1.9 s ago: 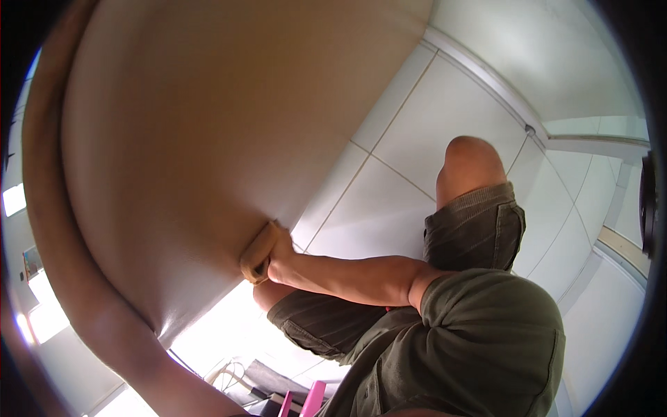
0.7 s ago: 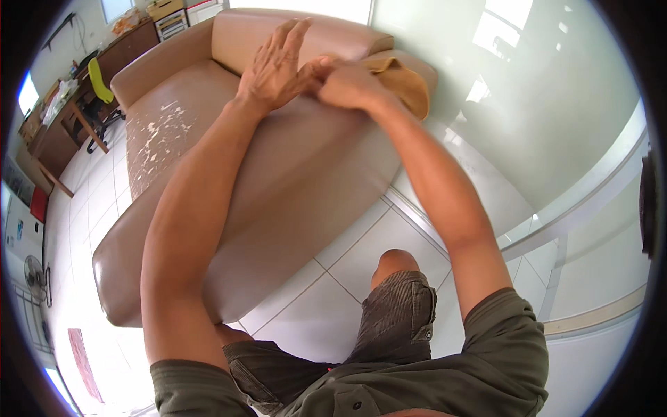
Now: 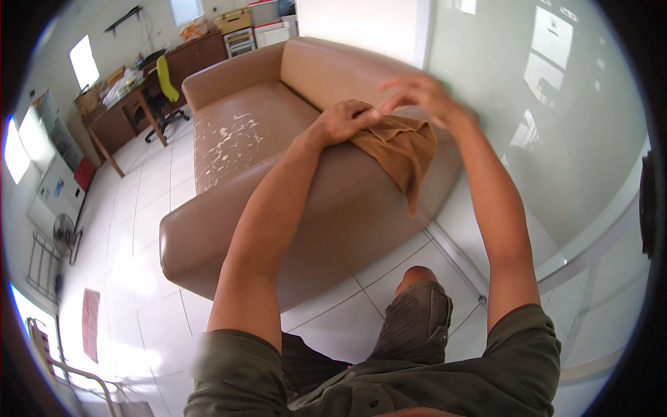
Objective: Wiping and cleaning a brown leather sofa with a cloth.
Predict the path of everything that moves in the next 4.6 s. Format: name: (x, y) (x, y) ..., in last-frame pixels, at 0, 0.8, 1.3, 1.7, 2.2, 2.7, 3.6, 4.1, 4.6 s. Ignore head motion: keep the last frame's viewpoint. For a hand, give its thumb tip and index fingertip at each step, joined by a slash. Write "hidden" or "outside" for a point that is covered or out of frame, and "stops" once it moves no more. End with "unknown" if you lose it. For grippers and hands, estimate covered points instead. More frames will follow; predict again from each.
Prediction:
orange-brown cleaning cloth: (401, 151) (387, 157) (230, 250) (231, 305) (233, 315) (198, 207) (231, 192) (230, 221) (228, 227)
left hand: (379, 119)/(373, 109) (410, 152)/(379, 124) (207, 229)/(170, 212) (218, 298)/(227, 288) (225, 298)/(217, 292) (198, 202)/(196, 187) (229, 188)/(225, 177) (255, 216)/(241, 198) (263, 229)/(243, 202)
right hand: (395, 97)/(387, 100) (413, 101)/(414, 103) (414, 89)/(412, 90) (419, 89)/(418, 89) (419, 98)/(420, 96) (411, 102)/(414, 102) (421, 106)/(424, 107) (427, 120)/(422, 117) (418, 134)/(412, 125)

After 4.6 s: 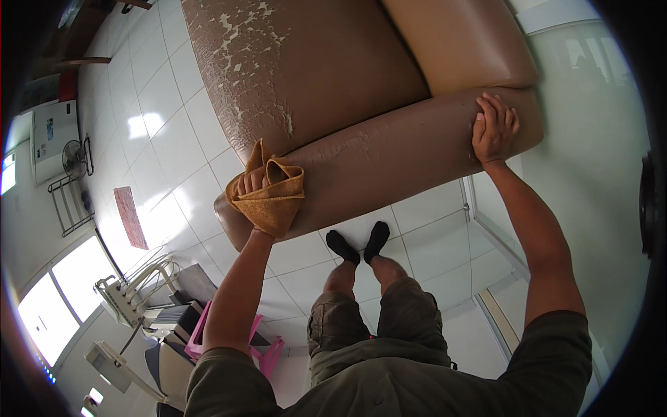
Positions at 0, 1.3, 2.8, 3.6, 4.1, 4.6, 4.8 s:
orange-brown cleaning cloth: (269, 195) (263, 202) (378, 111) (389, 103) (361, 43) (280, 125) (290, 114)
left hand: (300, 188)/(276, 161) (296, 204)/(275, 170) (397, 110)/(395, 110) (391, 108)/(406, 100) (397, 70)/(393, 45) (294, 149)/(306, 119) (307, 136)/(315, 102)
right hand: (480, 113)/(481, 98) (461, 127)/(462, 105) (460, 128)/(461, 106) (460, 130)/(461, 110) (461, 127)/(460, 108) (467, 122)/(463, 103) (466, 123)/(463, 104)

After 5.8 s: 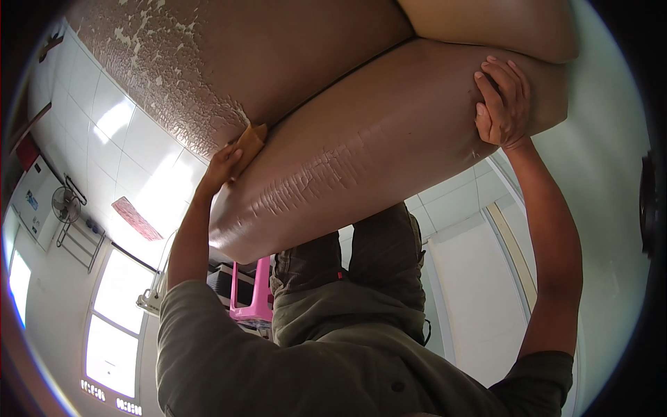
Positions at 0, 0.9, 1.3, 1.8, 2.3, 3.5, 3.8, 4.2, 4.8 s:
orange-brown cleaning cloth: (246, 149) (304, 118) (363, 131) (414, 176) stops
left hand: (241, 151)/(244, 147) (297, 151)/(294, 132) (367, 179)/(362, 154) (428, 245)/(436, 224) (227, 204)/(212, 188) (254, 202)/(241, 186) stops

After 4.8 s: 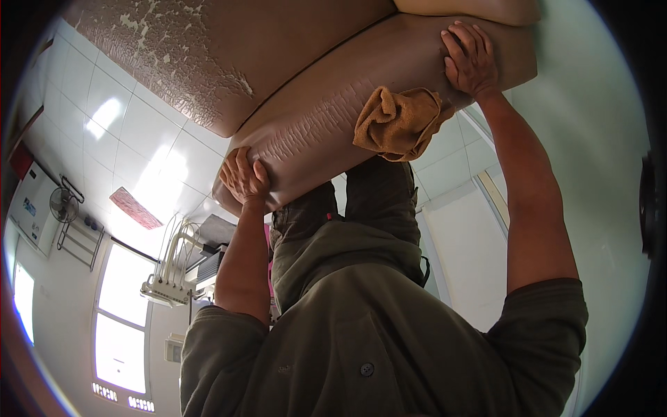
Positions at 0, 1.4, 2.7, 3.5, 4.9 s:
orange-brown cleaning cloth: (398, 123) (402, 114) (284, 90) outside (460, 39)
left hand: (259, 158)/(246, 146) (264, 154)/(250, 140) (274, 147)/(259, 135) (265, 154)/(250, 143) (249, 136)/(237, 131)

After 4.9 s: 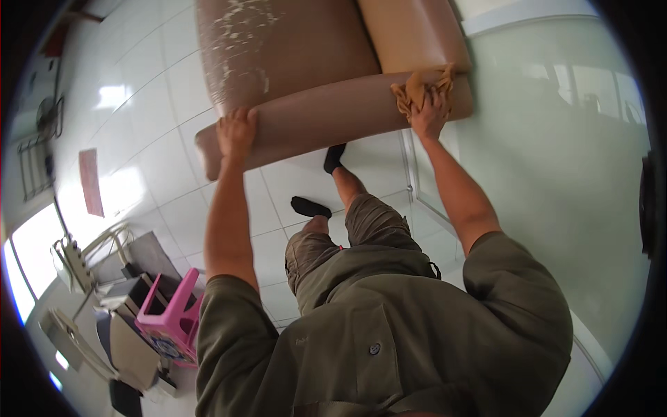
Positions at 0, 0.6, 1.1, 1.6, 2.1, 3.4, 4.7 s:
orange-brown cleaning cloth: (421, 94) (383, 112) (362, 87) (278, 110) (281, 97) hidden hidden
left hand: (250, 114)/(242, 109) (280, 283)/(286, 290) (316, 269)/(316, 269) (304, 263)/(306, 262) (265, 260)/(269, 258) (165, 236)/(173, 236) (107, 172)/(113, 176)
right hand: (412, 104)/(425, 89) (399, 102)/(404, 93) (348, 103)/(353, 82) (284, 133)/(267, 112) (288, 118)/(272, 94) (249, 140)/(254, 120) (184, 126)/(199, 118)

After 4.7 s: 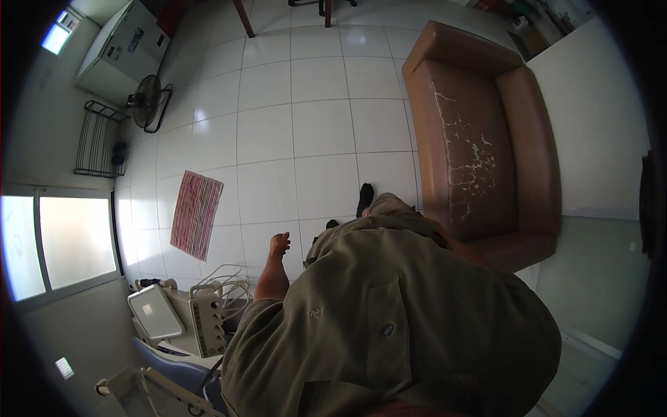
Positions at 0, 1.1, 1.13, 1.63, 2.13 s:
left hand: (287, 231)/(289, 237) (289, 151)/(290, 152) (289, 148)/(289, 148) (300, 100)/(297, 105) (312, 92)/(309, 94)
right hand: (420, 233)/(425, 228) (383, 136)/(386, 141) (385, 136)/(387, 141) (397, 129)/(396, 137) (392, 113)/(391, 123)

